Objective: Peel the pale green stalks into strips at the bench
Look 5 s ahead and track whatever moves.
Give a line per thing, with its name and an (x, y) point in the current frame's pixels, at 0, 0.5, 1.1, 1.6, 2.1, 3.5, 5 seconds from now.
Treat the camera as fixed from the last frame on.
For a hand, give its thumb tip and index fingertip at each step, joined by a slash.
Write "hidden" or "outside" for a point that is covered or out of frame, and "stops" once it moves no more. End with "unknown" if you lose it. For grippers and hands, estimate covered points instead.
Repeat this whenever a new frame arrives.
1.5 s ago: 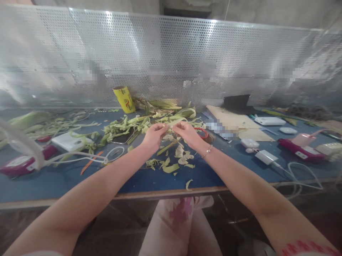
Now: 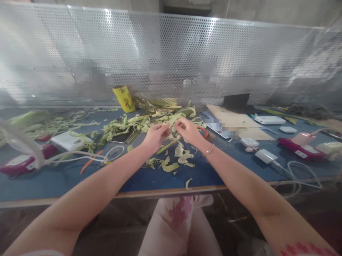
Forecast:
scissors with yellow and red handles: (201, 132) (187, 129) (179, 123) (173, 128) (172, 129) (178, 128) (173, 127)
pale green husk strip: (172, 124) (166, 121) (156, 110) (155, 111) (154, 109) (158, 122) (154, 118)
left hand: (170, 123)/(168, 128) (166, 123)/(164, 127) (154, 117)/(150, 120) (152, 116)/(149, 119) (154, 118)/(151, 118) (159, 124)/(157, 119) (153, 118)/(152, 117)
right hand: (175, 126)/(177, 127) (189, 134)/(191, 135) (179, 130)/(185, 129) (175, 135)/(181, 135) (174, 135)/(181, 137) (181, 133)/(184, 135) (173, 134)/(179, 129)

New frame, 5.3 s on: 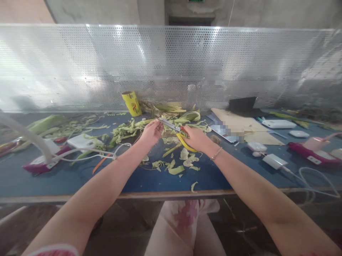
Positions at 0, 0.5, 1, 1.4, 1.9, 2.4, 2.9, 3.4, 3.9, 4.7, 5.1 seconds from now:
scissors with yellow and red handles: (178, 130) (178, 129) (177, 129) (183, 125) (187, 119) (182, 123) (189, 122) (200, 117) (200, 118) (198, 117) (181, 125)
pale green husk strip: (160, 122) (160, 122) (161, 120) (163, 120) (172, 130) (178, 134) (178, 133) (179, 132) (178, 130) (176, 129) (163, 118)
left hand: (159, 121)/(159, 121) (159, 121)/(158, 121) (159, 121)/(158, 120) (161, 121)/(161, 122) (176, 132)/(172, 128) (179, 139)/(176, 141) (181, 136)/(179, 138) (178, 135)/(176, 133) (177, 133)/(176, 130) (174, 130)/(174, 130) (164, 120)/(163, 122)
right hand: (178, 136)/(183, 133) (179, 136)/(182, 133) (178, 135)/(183, 137) (185, 130)/(190, 133) (185, 129)/(190, 128) (177, 135)/(182, 129) (178, 132)/(185, 127) (179, 126)/(185, 128) (178, 127)/(182, 129) (179, 126)/(185, 129) (179, 134)/(187, 133)

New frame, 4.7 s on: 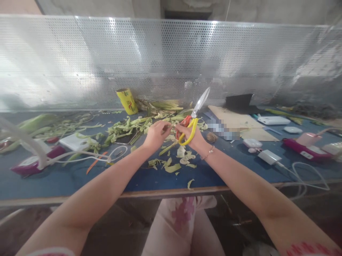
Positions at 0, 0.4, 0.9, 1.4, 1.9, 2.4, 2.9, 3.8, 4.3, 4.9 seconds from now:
scissors with yellow and red handles: (193, 114) (176, 122) (177, 126) (177, 126) (176, 127) (177, 129) (186, 122) (202, 134) stops
pale green husk strip: (173, 127) (159, 116) (159, 117) (160, 117) (161, 118) (162, 121) (165, 124) (173, 131) (174, 132) (181, 127)
left hand: (170, 128)/(171, 128) (160, 118)/(159, 120) (160, 116)/(158, 120) (161, 118)/(160, 121) (164, 120)/(162, 122) (166, 121)/(163, 123) (168, 123)/(165, 125) (175, 132)/(172, 132) (177, 133)/(172, 131) (179, 146)/(169, 145)
right hand: (175, 124)/(182, 127) (175, 132)/(184, 131) (175, 134)/(182, 128) (175, 134)/(182, 129) (174, 135)/(181, 132) (175, 135)/(184, 136) (190, 129)/(194, 130) (176, 134)/(173, 131) (175, 133)/(172, 132) (180, 126)/(180, 126)

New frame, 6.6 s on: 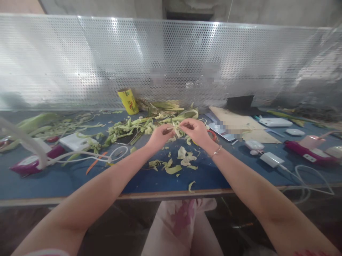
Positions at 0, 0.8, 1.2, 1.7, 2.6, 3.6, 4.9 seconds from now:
pale green husk strip: (177, 129) (176, 129) (176, 129) (176, 130) (173, 126) (174, 126) (181, 136)
right hand: (180, 127)/(180, 127) (180, 127)/(174, 128) (182, 129)/(172, 128) (181, 128)/(172, 127) (179, 128)/(175, 130) (177, 131)/(178, 128) (175, 131)/(178, 131)

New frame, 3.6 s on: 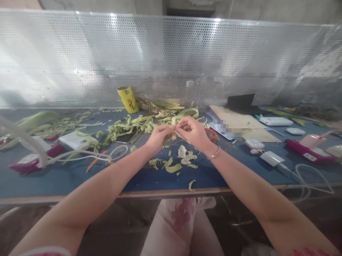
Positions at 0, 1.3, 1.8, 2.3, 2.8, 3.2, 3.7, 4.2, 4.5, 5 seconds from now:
pale green husk strip: (174, 124) (181, 135) (182, 134) (181, 135) (187, 129) (187, 129) (191, 126) (188, 128) stops
short green stalk piece: hidden (167, 146) (168, 143) (168, 143) (172, 139) (175, 135) (176, 131) (175, 134) hidden hidden
left hand: (175, 127)/(176, 133) (178, 131)/(176, 134) (173, 127)/(176, 131) (178, 130)/(177, 132) (177, 132)/(180, 133) (181, 134)/(178, 138) (180, 136)/(177, 140) (176, 135)/(176, 140) (177, 133)/(174, 138) (175, 134)/(173, 140)
right hand: (177, 129)/(179, 127) (175, 130)/(178, 130) (179, 126)/(181, 127) (177, 128)/(179, 130) (185, 123)/(187, 123) (184, 123)/(186, 123) (188, 119)/(189, 120) (186, 122)/(186, 123) (185, 122)/(186, 123) (183, 124)/(184, 124)

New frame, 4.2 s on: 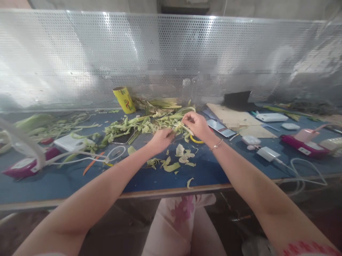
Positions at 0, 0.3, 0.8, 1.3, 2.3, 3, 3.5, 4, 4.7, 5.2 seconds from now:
pale green husk strip: (185, 127) (185, 128) (184, 129) (184, 129) (184, 129) (181, 134) (181, 137) (181, 137) (171, 132) (170, 129)
short green stalk piece: (172, 133) hidden hidden hidden (172, 133) (167, 142) (167, 146) (167, 146) (163, 144) (160, 141)
left hand: (174, 134)/(173, 140) (175, 132)/(171, 137) (172, 134)/(170, 139) (174, 133)/(170, 138) (177, 136)/(171, 137) (174, 127)/(172, 132) (178, 132)/(177, 135) (177, 133)/(178, 134) (172, 128)/(170, 130) (167, 126)/(164, 127)
right hand: (183, 121)/(183, 122) (182, 121)/(183, 122) (180, 123)/(181, 123) (181, 122)/(181, 123) (181, 122)/(182, 122) (176, 128)/(179, 129) (176, 131)/(178, 131) (176, 130)/(178, 130) (175, 132)/(172, 132) (186, 124)/(184, 123)

